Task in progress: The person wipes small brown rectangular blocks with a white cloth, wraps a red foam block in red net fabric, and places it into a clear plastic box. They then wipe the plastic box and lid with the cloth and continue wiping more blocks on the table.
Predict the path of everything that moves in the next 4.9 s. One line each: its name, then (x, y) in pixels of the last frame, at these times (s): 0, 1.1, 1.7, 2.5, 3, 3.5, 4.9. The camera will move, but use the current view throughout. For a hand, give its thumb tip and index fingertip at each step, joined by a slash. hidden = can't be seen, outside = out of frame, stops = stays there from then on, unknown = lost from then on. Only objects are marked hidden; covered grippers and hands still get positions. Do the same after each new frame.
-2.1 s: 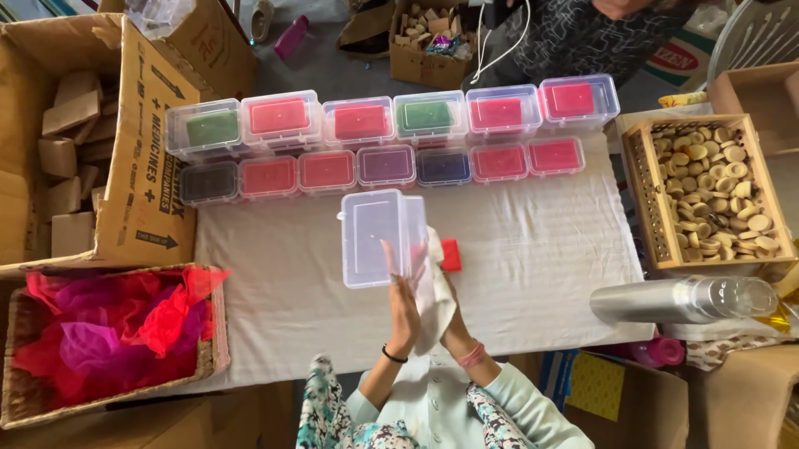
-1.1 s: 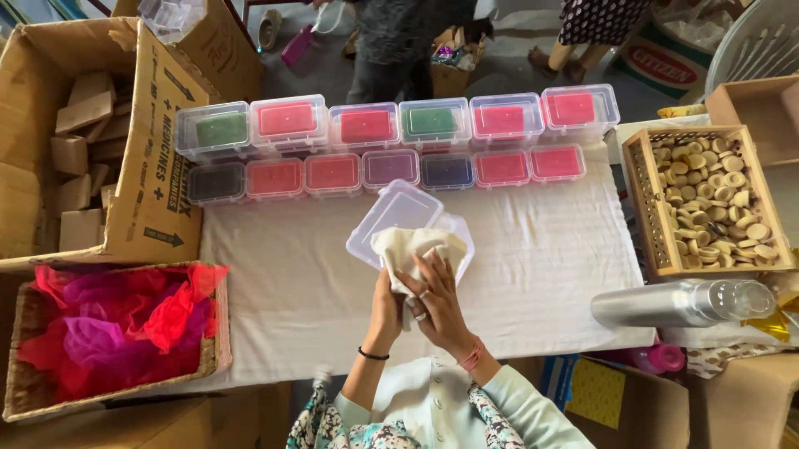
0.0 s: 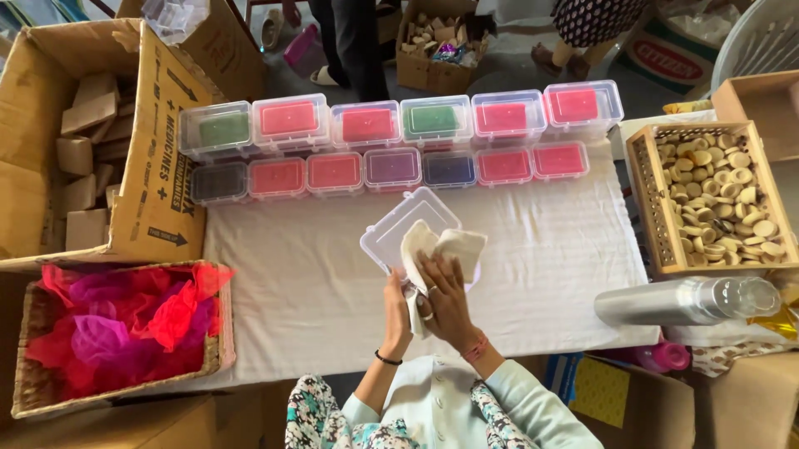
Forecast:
clear plastic box with hinged lid: (418, 237) (442, 247) (415, 247) (416, 253) (428, 276) (436, 281) (442, 281)
white cloth: (439, 256) (430, 294) (425, 273) (436, 277) (464, 242) (477, 235) (469, 230)
left hand: (391, 274)/(414, 266) (421, 280)/(419, 250) (385, 268)/(417, 261) (386, 269)/(405, 250) (407, 280)/(422, 264) (421, 286)/(429, 268) (432, 286)/(441, 275)
right hand: (426, 288)/(425, 259) (432, 302)/(429, 296) (429, 304)/(422, 279) (439, 289)/(429, 267) (448, 271)/(444, 249) (462, 270)/(455, 252) (454, 275)/(448, 253)

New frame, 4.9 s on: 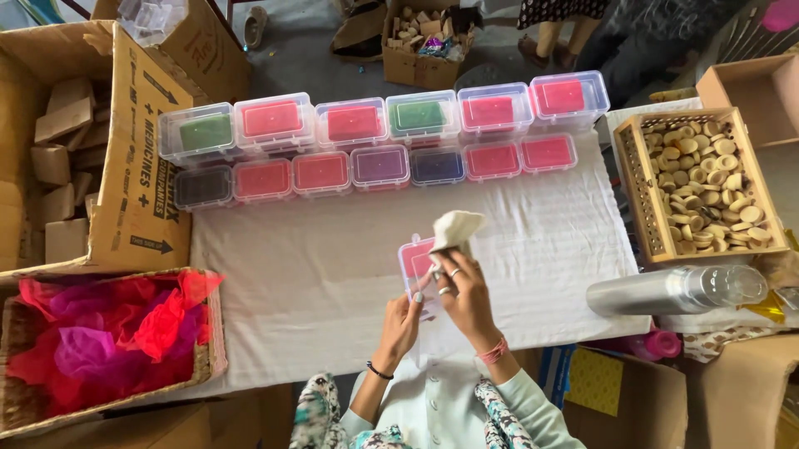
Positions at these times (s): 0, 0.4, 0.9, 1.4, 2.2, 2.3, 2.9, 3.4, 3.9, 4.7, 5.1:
clear plastic box with hinged lid: (429, 284) (425, 288) (423, 286) (421, 279) (427, 287) (428, 283) (401, 255) (402, 258) (400, 265) (345, 277) (334, 277)
white cloth: (454, 233) (449, 236) (413, 229) (400, 253) (455, 261) (452, 268) (401, 276) (408, 278) (429, 290) (476, 298) (484, 294)
left hand: (420, 290)/(428, 278) (416, 293)/(426, 282) (401, 286)/(414, 283) (398, 287)/(412, 280) (405, 284)/(419, 274) (406, 282)/(419, 270) (364, 273)/(389, 257) (362, 273)/(383, 255) (361, 288)/(389, 281) (297, 284)/(321, 273) (308, 286)/(279, 283)
right hand: (441, 279)/(434, 257) (434, 280)/(428, 259) (426, 280)/(409, 259) (425, 294)/(414, 280) (457, 270)/(458, 259) (453, 274)/(454, 266) (430, 296)/(427, 286) (416, 309)/(398, 296) (429, 302)/(433, 298) (503, 299)/(490, 294) (505, 297)/(496, 292)

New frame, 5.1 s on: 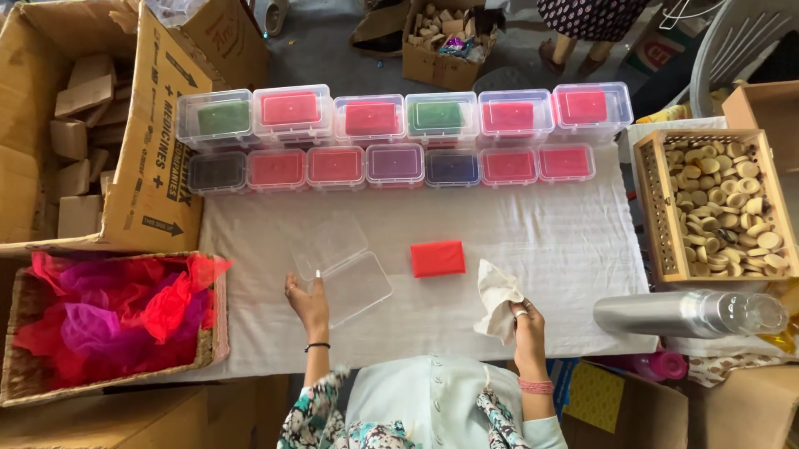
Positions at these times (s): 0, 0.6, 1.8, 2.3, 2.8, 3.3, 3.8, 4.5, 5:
clear plastic box with hinged lid: (345, 271) (360, 261) (418, 268) (419, 267) (418, 268) (426, 286) (423, 284) (435, 178) (385, 106)
block wrapped in red net: (438, 258) (438, 258) (452, 261) (419, 287) (419, 288) (424, 286) (422, 284) (431, 176) (381, 102)
left hand: (318, 278)/(289, 273) (350, 305)/(329, 280) (390, 292)/(377, 267) (395, 291)/(383, 268) (369, 261)/(371, 253) (407, 290)/(397, 268) (405, 291)/(396, 266) (380, 288)/(359, 262) (381, 287)/(362, 263)
right hand: (516, 303)/(507, 298) (459, 268)/(468, 242) (456, 268)/(456, 245) (423, 294)/(419, 271) (432, 270)/(434, 252) (456, 281)/(455, 258) (459, 308)/(445, 270) (468, 206)/(467, 183) (410, 124)/(406, 105)

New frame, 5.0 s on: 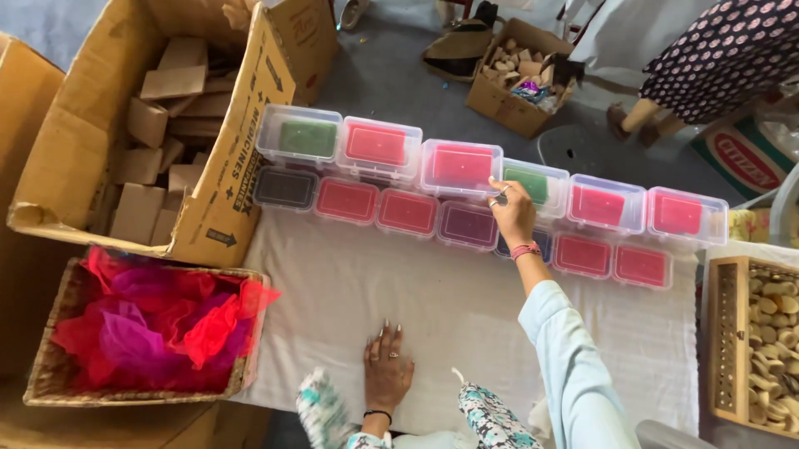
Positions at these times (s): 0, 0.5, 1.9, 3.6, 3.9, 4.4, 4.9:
white cloth: (539, 418) hidden (568, 400) (374, 370) stops
left hand: (411, 358)/(398, 328) (413, 361)/(399, 330) (553, 402)/(551, 403) unknown
right hand: (488, 198)/(490, 179) (485, 217)/(502, 187) (554, 399)/(556, 392) (233, 174)/(216, 142) (219, 167)/(207, 142) (211, 211)/(209, 176) (179, 179)/(172, 158)

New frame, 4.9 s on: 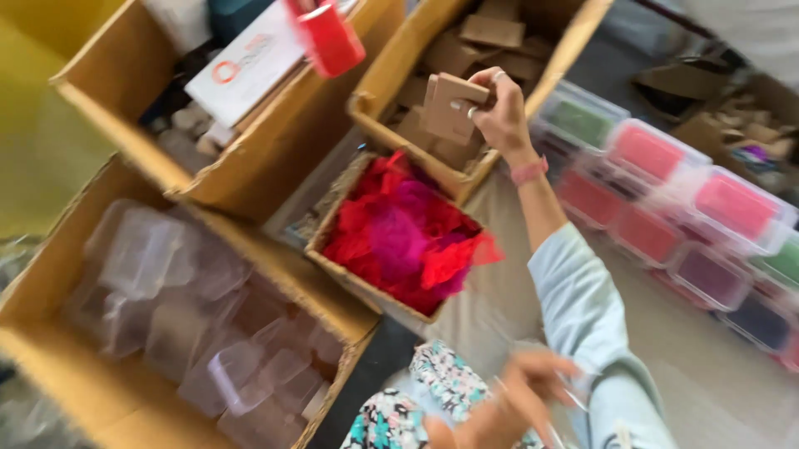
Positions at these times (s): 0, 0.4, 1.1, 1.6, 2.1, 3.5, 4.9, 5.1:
white cloth: (521, 354) (521, 354) (523, 372) (528, 362) (628, 391) (658, 390) (615, 422) (651, 408)
small brown rectangular block: (457, 109) (528, 307) (492, 319) (514, 344) hidden hidden (607, 363) (611, 379)
small brown rectangular block: (437, 106) (526, 310) (520, 340) (530, 368) stops
left hand: (436, 408)/(479, 374) (507, 317)/(489, 284) (502, 347)/(475, 310) (523, 375)/(492, 332) (568, 376)/(586, 378) (605, 380)/(625, 386) (598, 359)/(589, 334) (600, 363)/(619, 355)
right hand: (461, 119)/(466, 99) (539, 298)/(546, 290) (563, 395)/(567, 390) (555, 384)/(562, 370) (618, 430)/(629, 410) (667, 435)/(684, 399) (649, 431)/(652, 405) (670, 428)/(675, 404)

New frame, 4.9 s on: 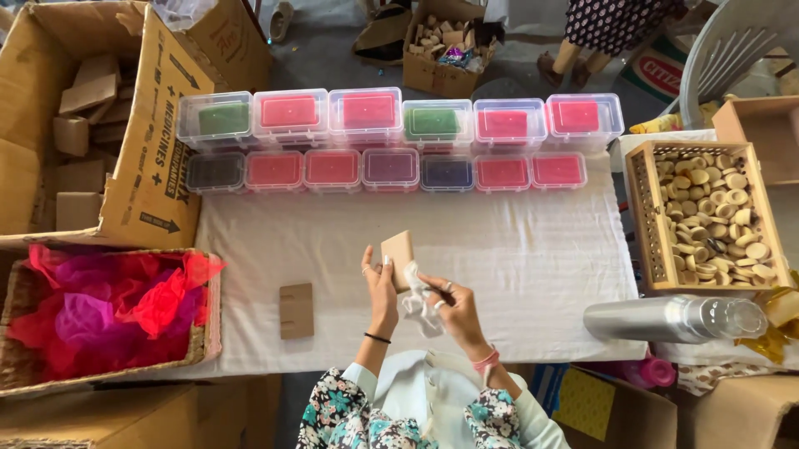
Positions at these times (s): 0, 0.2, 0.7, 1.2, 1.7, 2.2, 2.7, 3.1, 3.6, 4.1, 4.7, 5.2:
white cloth: (421, 301) (432, 273) (409, 276) (406, 251) (448, 239) (423, 271) (429, 274) (420, 260) (438, 244) (398, 264) (434, 247) (415, 257)
small brown rectangular block: (399, 259) (406, 270) (406, 252) (417, 267) (429, 284) (397, 255) (397, 250) (418, 250) (417, 275) (426, 257) (419, 275) (415, 278)
left hand: (387, 262)/(378, 246) (388, 264)/(405, 248) (393, 261)/(415, 252) (395, 266)/(415, 258) (414, 269)/(419, 272) (384, 253)/(395, 256) (395, 261)/(390, 254) (389, 259)/(413, 254) (393, 271)/(415, 263) (380, 263)/(411, 247) (395, 262)/(424, 255) (384, 264)/(413, 260)
right hand: (433, 291)/(430, 271) (436, 280)/(438, 260) (415, 298)/(406, 267) (411, 278)/(406, 247) (456, 234)/(449, 248) (426, 275)/(424, 268) (439, 274)/(434, 269) (421, 280)/(410, 253) (434, 264)/(430, 249) (413, 285)/(410, 262) (443, 273)/(437, 257) (415, 290)/(406, 268)

